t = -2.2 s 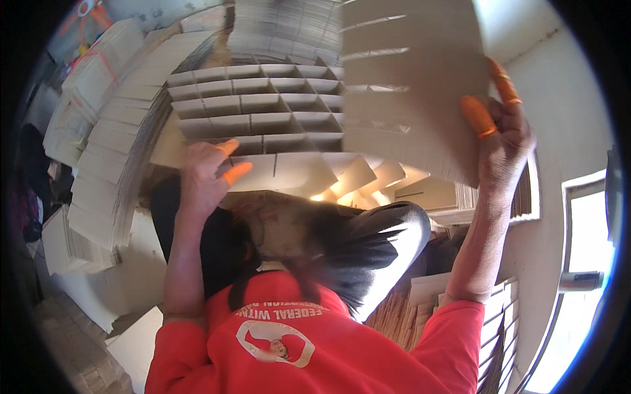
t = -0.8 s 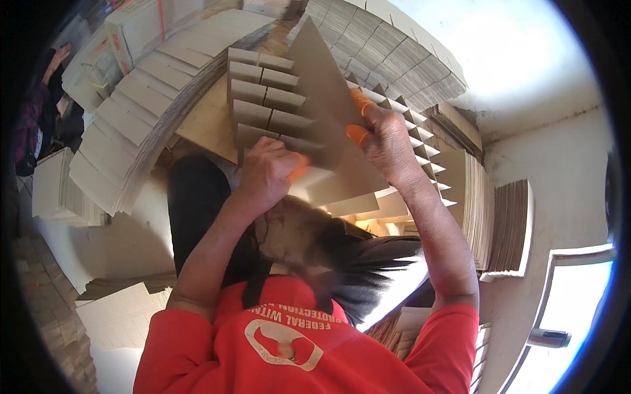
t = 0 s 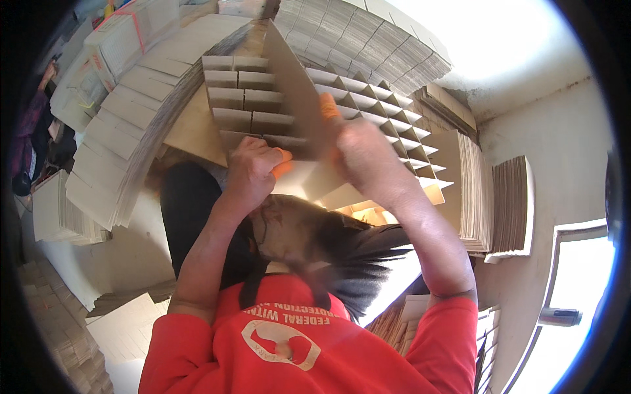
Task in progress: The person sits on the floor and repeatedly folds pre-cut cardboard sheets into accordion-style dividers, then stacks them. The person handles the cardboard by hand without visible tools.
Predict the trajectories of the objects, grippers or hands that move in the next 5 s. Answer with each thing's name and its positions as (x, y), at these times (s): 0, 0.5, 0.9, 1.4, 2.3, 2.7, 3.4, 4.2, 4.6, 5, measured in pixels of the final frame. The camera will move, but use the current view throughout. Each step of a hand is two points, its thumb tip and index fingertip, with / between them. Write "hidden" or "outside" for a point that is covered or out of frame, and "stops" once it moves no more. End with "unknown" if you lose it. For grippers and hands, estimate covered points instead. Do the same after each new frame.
cardboard grid divider: (320, 133) (328, 131) (356, 139) (356, 139) (251, 122) (243, 120) (303, 130) (319, 125) (317, 126) (318, 134)
short slotted cardboard sheet: hidden (444, 183) (444, 183) (471, 171) (309, 92) (304, 94) (263, 101) (254, 110) hidden hidden
left hand: (284, 165)/(285, 159) (312, 172)/(318, 129) (305, 177)/(311, 129) (259, 148)/(252, 115) (252, 166)/(251, 157) (253, 164)/(252, 156) (254, 162)/(254, 155) (255, 163)/(251, 157) (258, 169)/(268, 129) (275, 118)/(296, 88)
right hand: (337, 152)/(330, 129) (426, 153)/(436, 137) (451, 205)/(465, 199) (481, 197)/(485, 195) (362, 108)/(367, 57) (349, 103)/(346, 55) (298, 125)/(302, 120) (273, 152)/(271, 135) (352, 84)/(368, 75) (333, 156)/(335, 137)

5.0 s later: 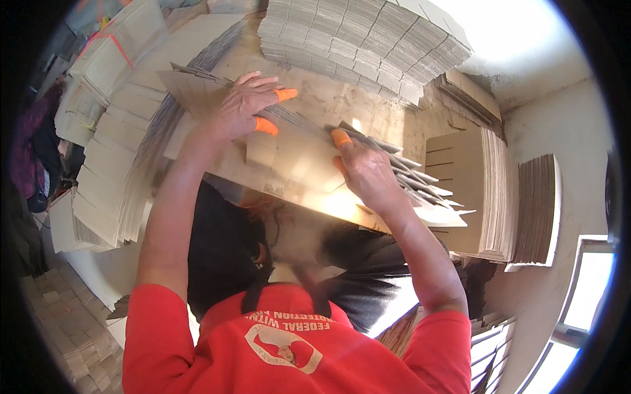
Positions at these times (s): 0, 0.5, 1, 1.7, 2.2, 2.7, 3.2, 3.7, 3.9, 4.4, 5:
cardboard grid divider: (320, 138) (414, 125) hidden hidden hidden hidden hidden hidden hidden hidden hidden
short slotted cardboard sheet: (454, 187) (454, 187) (454, 187) (471, 184) (564, 111) (523, 100) (518, 102) (529, 110) stops
long slotted cardboard strip: hidden outside outside outside outside outside outside (356, 8) (351, 10) (346, 15) (341, 66)
left hand: (269, 125)/(290, 90) (246, 105)/(247, 81) (89, 37)/(88, 7) (144, 132)/(142, 116) (297, 35)/(297, 13) (396, 25)/(397, 13) (410, 22)/(426, 16) (400, 37)/(414, 30) (394, 38)/(407, 31) (386, 39)/(404, 33) (395, 113)/(417, 101)
right hand: (336, 164)/(338, 142) (403, 205)/(415, 191) (470, 215)/(487, 198) (491, 204)/(491, 205) (513, 173)/(515, 176) (486, 137)/(490, 155) (487, 136)/(487, 148) (490, 138)/(489, 146) (488, 138)/(488, 144) (491, 139)/(489, 143) (484, 133)/(482, 141)

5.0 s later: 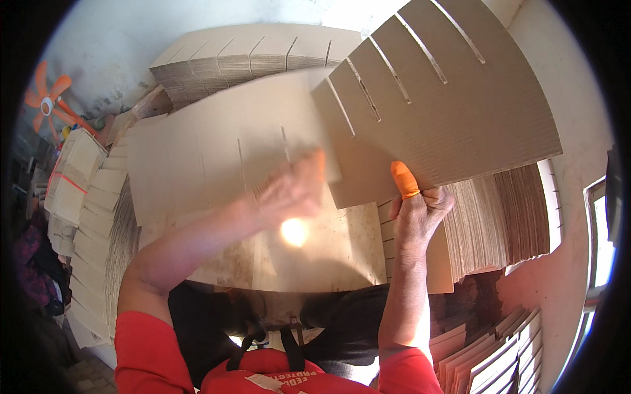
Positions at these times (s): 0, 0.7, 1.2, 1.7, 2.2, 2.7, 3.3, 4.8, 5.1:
short slotted cardboard sheet: (434, 108) (410, 114) (415, 110) (425, 111) (428, 110) (427, 106) (406, 106) stops
long slotted cardboard strip: (235, 153) (278, 195) (275, 195) (280, 195) (279, 196) (278, 200) hidden hidden hidden
long slotted cardboard strip: (251, 41) (251, 41) (259, 45) (244, 89) (236, 91) (231, 102) (253, 198) (281, 202) (280, 202)
long slotted cardboard strip: hidden hidden hidden hidden hidden (209, 40) (209, 40) (232, 103) (235, 102)
left hand: (296, 182)/(313, 159) (301, 60)/(299, 40) (293, 52)/(303, 42) (287, 92)/(291, 91) (278, 96)/(284, 88) (279, 101)/(282, 96) (334, 225)/(337, 208) (278, 92)/(285, 79) (275, 97)/(289, 74)
right hand: (398, 165)/(397, 177) (375, 167)/(373, 176) (376, 167)/(374, 175) (387, 165)/(385, 176) (389, 167)/(386, 173) (381, 169)/(380, 177) (374, 169)/(373, 176) stops

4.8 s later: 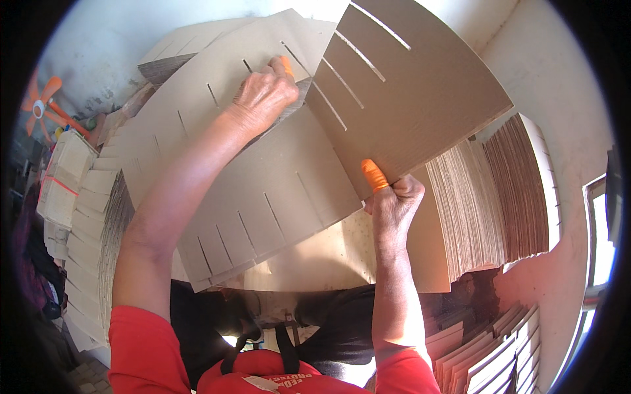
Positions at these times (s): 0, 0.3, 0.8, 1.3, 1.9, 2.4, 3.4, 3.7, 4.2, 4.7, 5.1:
short slotted cardboard sheet: (404, 98) (403, 97) (398, 99) (392, 115) (386, 109) (387, 109) (389, 107) (388, 120) (364, 122) stops
long slotted cardboard strip: (266, 202) (265, 201) (266, 221) hidden hidden hidden hidden hidden hidden hidden hidden
long slotted cardboard strip: (217, 98) (220, 98) (229, 133) (259, 203) (269, 191) (267, 191) (267, 209) hidden hidden hidden hidden
long slotted cardboard strip: hidden hidden (234, 37) (234, 37) (244, 41) (232, 51) (228, 110) (236, 155) (259, 186) (267, 182) (259, 186)
long slotted cardboard strip: hidden hidden hidden hidden hidden hidden hidden (235, 39) (235, 39) (241, 43) (223, 73)
left hand: (265, 86)/(272, 73) (262, 92)/(276, 67) (285, 139)/(299, 119) (337, 133)/(320, 90) (280, 51)/(284, 49) (279, 47)/(291, 39) (286, 123)/(302, 103) (300, 162)/(304, 146) (307, 62)/(296, 35) (278, 47)/(287, 36) (275, 64)/(289, 51)
right hand: (366, 165)/(367, 175) (365, 166)/(365, 172) (372, 164)/(377, 175) (370, 165)/(371, 175) (365, 164)/(368, 182) (367, 163)/(367, 170) (369, 162)/(369, 176) (376, 166)/(379, 181) (361, 163)/(365, 181) (360, 166)/(360, 172) (363, 164)/(364, 182)

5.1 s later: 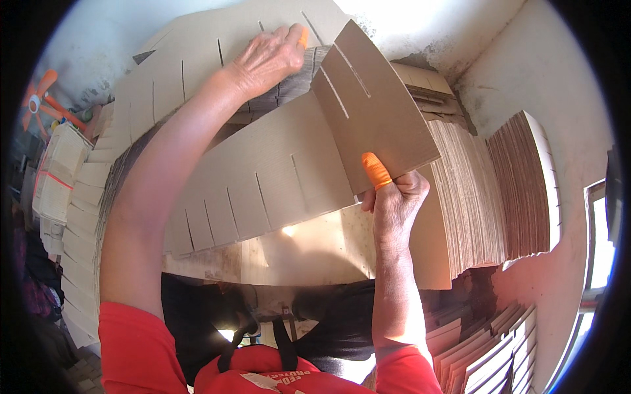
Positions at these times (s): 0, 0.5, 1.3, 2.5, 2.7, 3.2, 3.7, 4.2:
short slotted cardboard sheet: (371, 108) (371, 108) (360, 115) (367, 118) (363, 119) (357, 126) (347, 131) (351, 137)
long slotted cardboard strip: (258, 177) (262, 195) hidden hidden hidden hidden hidden hidden
long slotted cardboard strip: (222, 59) (224, 95) (267, 174) (268, 183) (264, 196) (246, 216) (235, 230) (240, 234)
long slotted cardboard strip: hidden (229, 23) (229, 23) (249, 71) (247, 93) (228, 136) (201, 145) (201, 156)
left hand: (277, 51)/(291, 38) (294, 105)/(305, 87) (309, 51)/(299, 19) (295, 77)/(301, 74) (304, 104)/(316, 90) (298, 118)/(310, 102) (284, 120)/(288, 111) (287, 127)/(295, 115)
right hand: (367, 156)/(367, 175) (363, 158)/(366, 178) (369, 159)/(373, 158) (363, 164)/(374, 156) (361, 163)/(390, 128) (368, 168)/(392, 128) (352, 186)/(374, 141) (358, 177)/(373, 138)

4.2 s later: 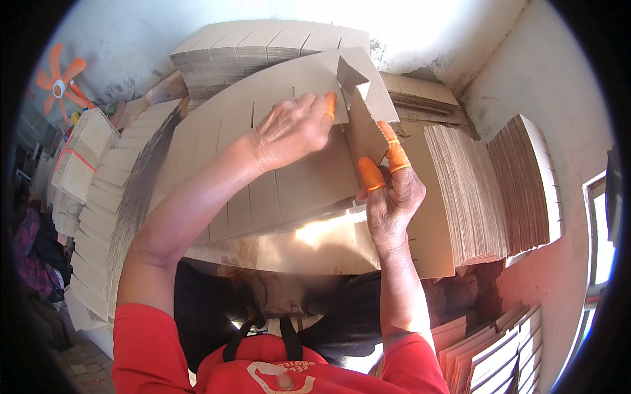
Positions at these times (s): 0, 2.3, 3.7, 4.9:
short slotted cardboard sheet: (363, 128) (365, 188) (337, 201) (356, 203)
long slotted cardboard strip: hidden hidden (235, 264) (255, 264)
long slotted cardboard strip: hidden hidden (233, 232) (248, 231)
long slotted cardboard strip: hidden hidden (220, 193) (237, 187)
long slotted cardboard strip: (271, 197) hidden (212, 183) (229, 176)
long slotted cardboard strip: (261, 116) (228, 210) (200, 175) (221, 161)
short slotted cardboard sheet: (429, 212) (429, 212) (429, 212) (428, 191)
left hand: (310, 122)/(317, 112) (224, 237)/(228, 220) (140, 242)/(149, 225) (128, 247)/(120, 230)
right hand: (368, 162)/(380, 127) (385, 91)/(403, 73) (392, 226)/(378, 201) (466, 207)/(470, 200)

